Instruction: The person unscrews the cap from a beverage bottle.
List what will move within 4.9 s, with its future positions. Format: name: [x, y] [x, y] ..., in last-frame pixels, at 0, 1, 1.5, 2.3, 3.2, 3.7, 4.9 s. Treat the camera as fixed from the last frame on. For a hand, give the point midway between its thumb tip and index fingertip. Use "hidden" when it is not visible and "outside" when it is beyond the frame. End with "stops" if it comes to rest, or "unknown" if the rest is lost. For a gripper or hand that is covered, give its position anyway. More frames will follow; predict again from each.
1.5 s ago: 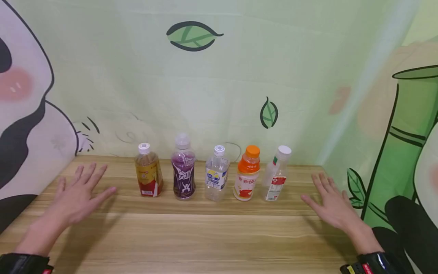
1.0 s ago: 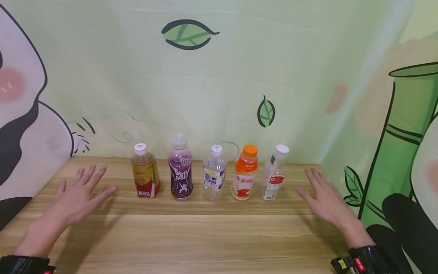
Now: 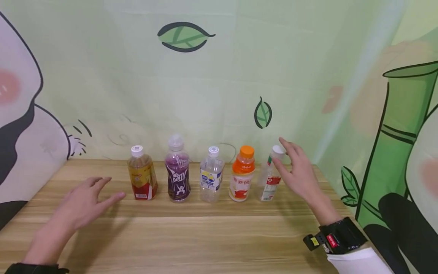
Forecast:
clear bottle with red and white label: [271, 176] [275, 185] [256, 194] [224, 196] [204, 194] [202, 194] [199, 194]
plain white bottle cap: [278, 151] [291, 156] [280, 164] [254, 175] [238, 181] [235, 184] [233, 184]
left hand: [122, 181] [145, 193] [168, 196] [196, 191] stops
right hand: [269, 148] [277, 152] [266, 160] [243, 171] [230, 174] [229, 179] [228, 179]

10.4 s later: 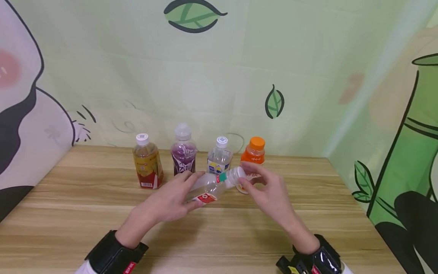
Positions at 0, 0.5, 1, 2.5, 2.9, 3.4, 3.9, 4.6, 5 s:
plain white bottle cap: [239, 175] [239, 175] [239, 175] [240, 176] [245, 174] [239, 185] [229, 204] [233, 212] [233, 212]
right hand: [235, 171] [235, 173] [235, 173] [234, 174] [237, 172] [231, 181] [223, 199] [226, 207] [221, 191]

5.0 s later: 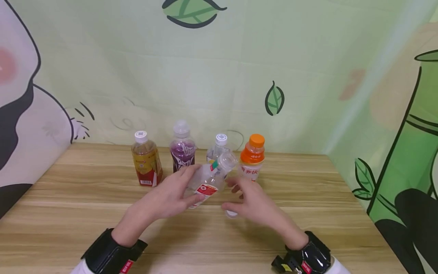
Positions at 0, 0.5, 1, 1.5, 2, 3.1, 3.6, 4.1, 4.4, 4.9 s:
clear bottle with red and white label: [207, 182] [214, 185] [218, 185] [230, 188] [246, 187] [273, 180] [282, 168] [282, 165] stops
left hand: [202, 177] [209, 180] [210, 180] [203, 174] [190, 161] [143, 141] [144, 145] [146, 145] [147, 145] [149, 147]
right hand: [221, 189] [217, 178] [220, 178] [230, 179] [245, 179] [270, 171] [279, 161] [279, 159] [280, 158] [282, 154]

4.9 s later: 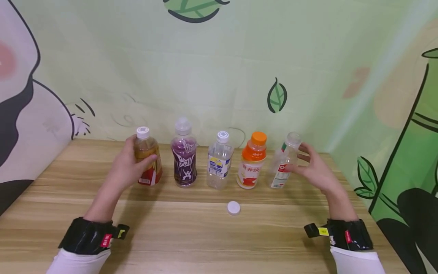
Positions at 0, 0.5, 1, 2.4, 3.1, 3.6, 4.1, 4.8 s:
tea bottle with amber and red label: [148, 158] [146, 162] [144, 173] [179, 187] [196, 191] [202, 191] [203, 187] [203, 185]
left hand: [150, 144] [153, 147] [157, 157] [190, 174] [207, 183] [213, 183] stops
right hand: [284, 152] [289, 143] [287, 142] [231, 179] [219, 173] [220, 174] [224, 170] [225, 170]

